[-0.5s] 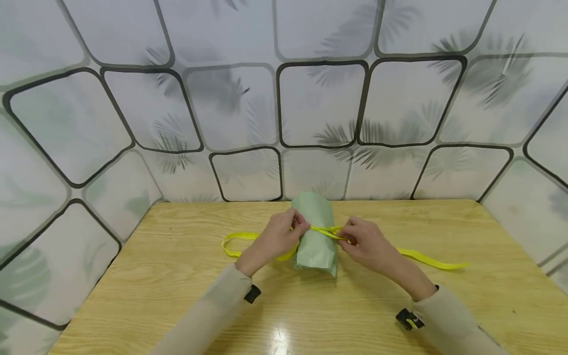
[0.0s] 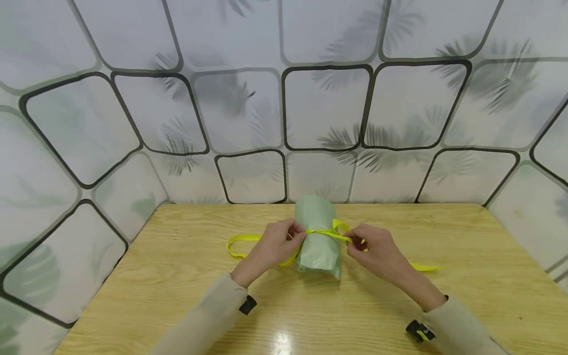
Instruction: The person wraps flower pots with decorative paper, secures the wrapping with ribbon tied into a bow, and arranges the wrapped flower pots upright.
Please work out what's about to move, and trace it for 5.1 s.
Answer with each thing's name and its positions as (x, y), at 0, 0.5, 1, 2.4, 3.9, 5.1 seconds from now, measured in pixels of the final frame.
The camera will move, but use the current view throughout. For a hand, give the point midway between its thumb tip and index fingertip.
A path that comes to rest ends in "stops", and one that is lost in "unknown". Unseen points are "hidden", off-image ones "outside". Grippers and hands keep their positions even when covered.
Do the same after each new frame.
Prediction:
left hand: (304, 235) (300, 236) (299, 237) (293, 244) stops
right hand: (347, 242) (353, 238) (353, 230) (375, 234) (374, 248) (412, 219)

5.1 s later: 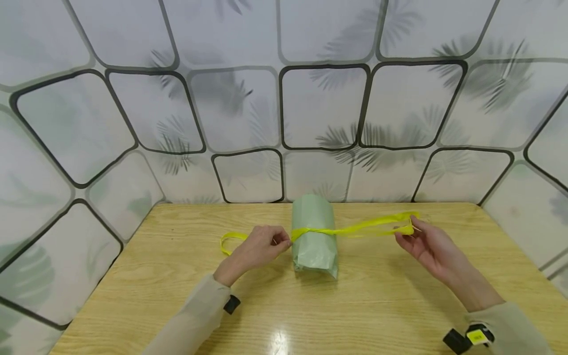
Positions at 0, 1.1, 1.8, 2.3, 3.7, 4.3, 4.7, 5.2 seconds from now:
yellow ribbon: (318, 231) (316, 231) (316, 229) (316, 228) (316, 230) (315, 228) (314, 227) (301, 223)
left hand: (291, 244) (282, 245) (281, 239) (286, 227) (294, 219) stops
right hand: (409, 218) (422, 235) (418, 244) (422, 237) (433, 212) (374, 197) (315, 203) (300, 222)

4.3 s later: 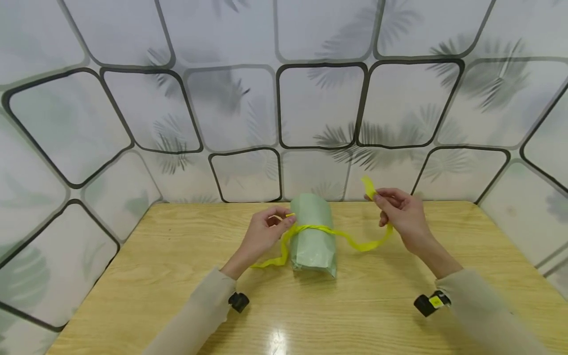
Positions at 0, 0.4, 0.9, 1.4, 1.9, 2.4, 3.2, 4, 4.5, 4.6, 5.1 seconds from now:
yellow ribbon: (313, 227) (312, 226) (299, 222) (297, 223) (298, 224) (301, 227) (302, 227) (307, 227) stops
right hand: (372, 196) (313, 202) (298, 221) (300, 220) (300, 219) (300, 220) (313, 237) (326, 238) (341, 242) (344, 243) (364, 245)

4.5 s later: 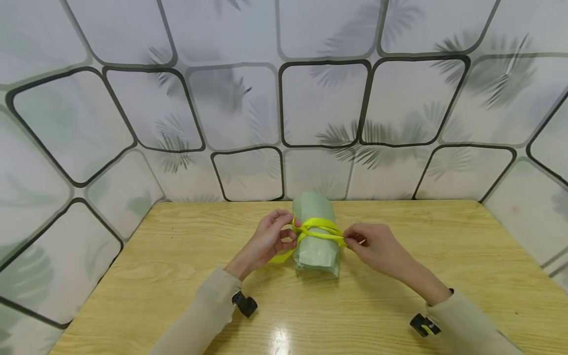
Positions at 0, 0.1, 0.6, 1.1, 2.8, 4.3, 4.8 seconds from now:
left hand: (292, 216) (292, 216) (293, 216) (293, 217) (293, 217) (294, 218) (306, 221)
right hand: (343, 241) (346, 242) (367, 245) (377, 247) (419, 247) (326, 236) (320, 229)

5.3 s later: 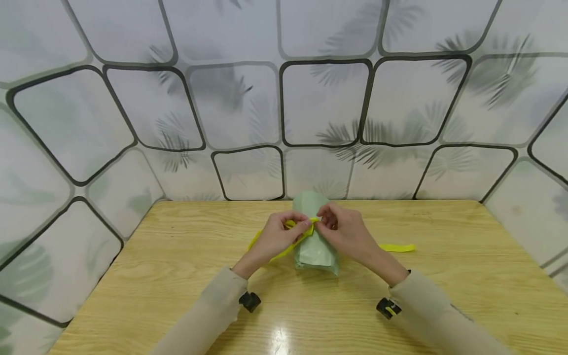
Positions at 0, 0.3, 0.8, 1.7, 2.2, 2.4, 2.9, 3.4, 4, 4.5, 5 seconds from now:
left hand: (310, 223) (307, 227) (310, 223) (302, 225) (294, 220) (291, 217) (291, 217) (296, 207) (292, 203) (287, 204) (296, 213)
right hand: (317, 222) (316, 222) (319, 224) (329, 224) (329, 216) (327, 212) (348, 222) (335, 206) (336, 204) (337, 208) (340, 211)

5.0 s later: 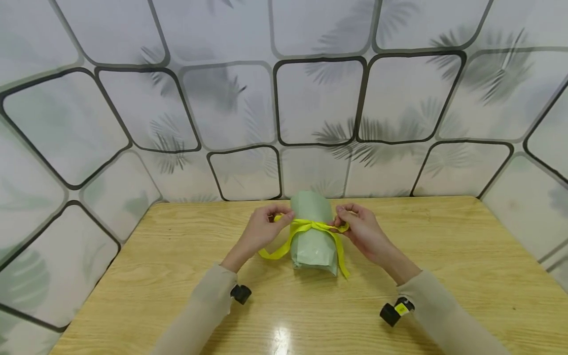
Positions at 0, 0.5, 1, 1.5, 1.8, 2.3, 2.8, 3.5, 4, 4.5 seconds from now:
flower pot wrapped in green paper: (312, 234) (312, 234) (312, 234) (312, 234) (312, 234) (313, 233) (312, 233) (313, 234) (312, 233) (311, 221)
left hand: (293, 213) (275, 210) (274, 210) (281, 214) (283, 210) (296, 229) (294, 240) (294, 236) (297, 238) (300, 224)
right hand: (336, 210) (335, 214) (335, 213) (338, 213) (331, 214) (328, 225) (326, 230) (326, 230) (326, 232) (323, 218)

